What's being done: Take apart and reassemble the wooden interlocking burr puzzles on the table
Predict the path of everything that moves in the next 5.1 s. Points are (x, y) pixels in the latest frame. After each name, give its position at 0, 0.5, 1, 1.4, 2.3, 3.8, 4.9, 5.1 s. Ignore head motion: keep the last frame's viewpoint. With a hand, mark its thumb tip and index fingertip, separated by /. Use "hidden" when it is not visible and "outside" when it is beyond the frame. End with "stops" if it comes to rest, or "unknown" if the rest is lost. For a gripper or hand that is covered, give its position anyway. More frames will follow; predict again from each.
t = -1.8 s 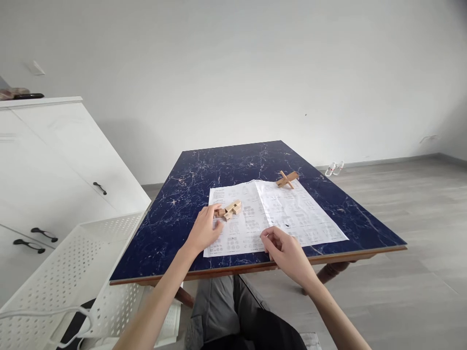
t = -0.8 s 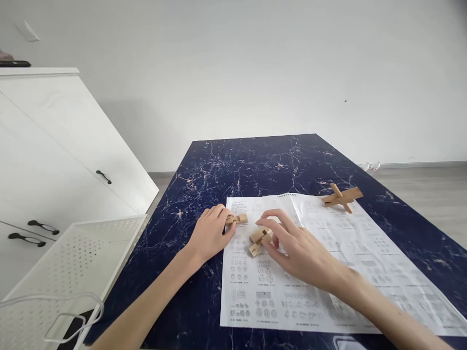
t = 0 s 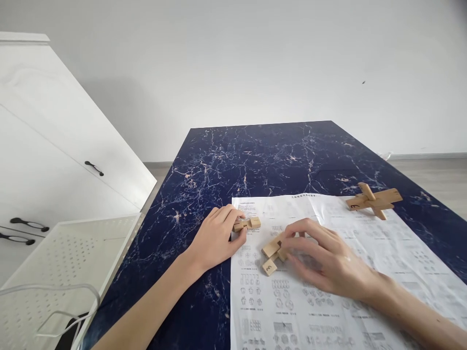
pale notched wooden block marked 1: (248, 224) (249, 229) (243, 213) (235, 215) (254, 227) (275, 248) (281, 252) (281, 253)
pale notched wooden block marked 3: (274, 262) (276, 262) (284, 246) (301, 225) (294, 241) (279, 241) (282, 246) (282, 246)
left hand: (242, 227)/(244, 223) (245, 234)/(246, 222) (238, 219)/(238, 217) (232, 207)/(250, 216) (254, 225)/(263, 212) (280, 272)/(282, 227) (289, 284)/(283, 230) (289, 285)/(284, 231)
right hand: (293, 252)/(283, 251) (287, 263)/(279, 255) (293, 250)/(288, 245) (311, 227)/(304, 233) (299, 231)/(289, 238) (294, 254)/(287, 245) (294, 255)/(284, 234) (295, 255)/(284, 234)

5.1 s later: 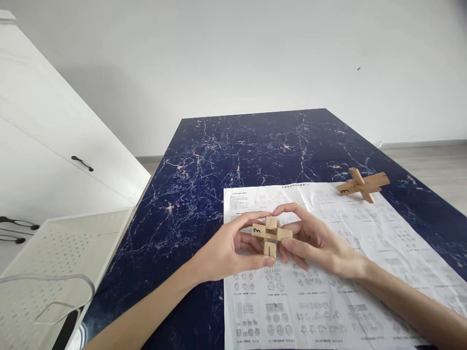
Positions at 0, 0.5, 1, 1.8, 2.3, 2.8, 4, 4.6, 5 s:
pale notched wooden block marked 1: (271, 238) (271, 240) (269, 244) (270, 249) (271, 248) (268, 247) (271, 249) (248, 214) (241, 207)
pale notched wooden block marked 3: (271, 232) (272, 233) (269, 234) (272, 241) (269, 237) (267, 236) (269, 238) (246, 210) (239, 202)
left hand: (277, 267)/(274, 217) (269, 240)/(274, 223) (266, 235)/(269, 229) (268, 235)/(266, 237) (266, 224)/(261, 236) (265, 224)/(257, 235) (266, 225)/(259, 238) (261, 225)/(254, 209) (256, 215)/(245, 198)
right hand: (283, 239)/(273, 221) (284, 238)/(275, 223) (283, 236)/(271, 225) (283, 233)/(273, 237) (278, 222)/(277, 241) (275, 225)/(274, 239) (276, 224)/(275, 240) (289, 209)/(282, 215) (271, 235)/(266, 224)

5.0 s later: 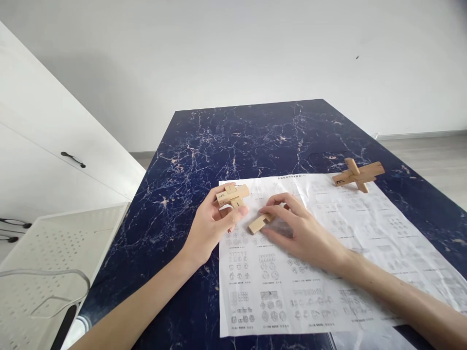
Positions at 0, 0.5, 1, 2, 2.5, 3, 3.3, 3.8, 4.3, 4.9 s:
pale notched wooden block marked 1: (234, 199) (237, 201) (242, 204) (243, 205) (245, 206) (247, 209) (251, 213) (257, 222) (259, 228) (259, 230)
pale notched wooden block marked 2: (260, 222) (269, 211) (281, 211) (282, 202) (273, 211) (278, 215) (275, 216) (269, 221) (266, 227) (265, 229)
pale notched wooden block marked 3: (232, 194) (235, 196) (240, 199) (241, 200) (243, 203) (246, 204) (248, 206) (252, 214) (255, 220) (254, 222)
left hand: (249, 207)/(238, 190) (254, 214)/(240, 191) (258, 220)/(244, 195) (258, 220)/(245, 195) (260, 223)/(247, 197) (262, 227)/(251, 200) (267, 232)/(254, 203) (272, 245)/(259, 207) (274, 252)/(264, 209) (273, 252)/(264, 211)
right hand: (266, 227)/(260, 216) (280, 200)/(266, 206) (279, 212)/(266, 208) (283, 200)/(267, 205) (280, 213)/(268, 209) (277, 218)/(272, 222) (274, 220)/(272, 213) (270, 228)/(267, 217) (272, 234)/(265, 222) (271, 237)/(265, 225)

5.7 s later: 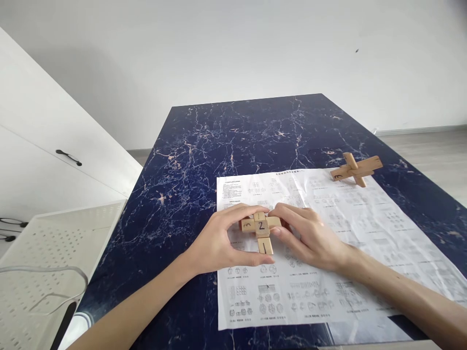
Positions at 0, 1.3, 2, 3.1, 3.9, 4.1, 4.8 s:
pale notched wooden block marked 1: (263, 237) (259, 227) (276, 215) outside stops
pale notched wooden block marked 2: (261, 227) (261, 233) (281, 220) outside stops
pale notched wooden block marked 3: (260, 225) (258, 226) (273, 214) outside stops
flat brown wooden slat with side notch: (355, 169) (355, 169) (355, 169) (355, 169) (338, 164) (334, 163) (297, 188)
flat brown wooden slat with central slot: (354, 167) (354, 167) (354, 167) (354, 167) (336, 162) (332, 161) (295, 183)
flat brown notched wooden slat marked 3: (357, 168) (357, 168) (357, 168) (357, 168) (337, 167) (333, 166) (298, 184)
left hand: (275, 267)/(272, 215) (265, 241)/(274, 208) (249, 219)/(240, 184) (202, 225)/(180, 195) (195, 238)/(169, 211) (196, 239)/(171, 213) (197, 247)/(179, 221)
right hand: (272, 227)/(270, 231) (267, 222)/(291, 240) (280, 196)/(292, 221) (415, 174)/(399, 170) (337, 173)/(334, 160) (337, 174)/(333, 164) (309, 191)/(307, 188)

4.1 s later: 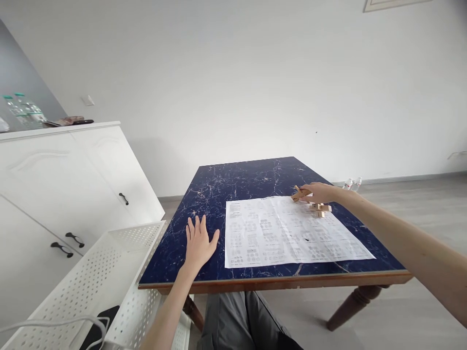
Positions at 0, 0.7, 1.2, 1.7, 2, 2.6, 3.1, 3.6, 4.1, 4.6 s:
flat brown wooden slat with side notch: (301, 193) (272, 202) (252, 243) (251, 250) (249, 250) (250, 253) (247, 247) (223, 224) (206, 222) (206, 222)
flat brown wooden slat with central slot: (300, 192) (271, 200) (251, 238) (250, 244) (248, 243) (248, 246) (246, 249) (246, 249) (246, 248) (251, 242)
flat brown notched wooden slat marked 3: (301, 194) (273, 201) (249, 241) (249, 247) (248, 247) (246, 251) (242, 253) (243, 249) (243, 249) (247, 243)
left hand: (216, 231)/(204, 217) (217, 232)/(208, 221) (258, 271)/(242, 224) (260, 271)/(248, 229) (256, 267)/(247, 231) (256, 271)/(252, 236) (252, 262)/(246, 229) (229, 231)/(219, 214) (214, 226)/(198, 218) (251, 249)/(247, 230)
right hand: (304, 199)/(302, 194) (278, 203)/(279, 203) (262, 244)/(255, 244) (260, 248)/(254, 247) (261, 247)/(256, 250) (258, 250)/(258, 255) (258, 254)/(253, 259) (256, 251)/(254, 257) (255, 249)/(253, 257) (259, 243)/(257, 250)

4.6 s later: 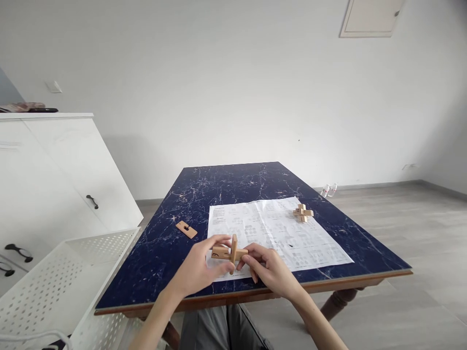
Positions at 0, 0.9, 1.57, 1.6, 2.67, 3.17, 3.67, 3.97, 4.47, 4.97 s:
flat brown wooden slat with central slot: (233, 253) (223, 253) (163, 235) (164, 235) (176, 238) stops
flat brown notched wooden slat marked 3: (230, 254) (231, 252) (234, 244) (234, 244) (229, 254) (167, 245) (167, 247) (170, 246) stops
left hand: (233, 261)/(230, 239) (232, 258)/(228, 245) (174, 234)/(168, 232) (174, 233)/(167, 231) (228, 253)/(227, 265) (175, 241)/(163, 255) (170, 236)/(159, 240) (167, 238)/(158, 235) (167, 240)/(165, 242) (168, 242)/(166, 244)
right hand: (243, 254)/(240, 262) (245, 251)/(243, 261) (246, 246)/(247, 257) (246, 246)/(247, 257) (244, 249)/(241, 260) (242, 249)/(240, 258) (240, 250)/(240, 260) (243, 251)/(242, 259) (245, 249)/(245, 257) (307, 218)/(311, 211)

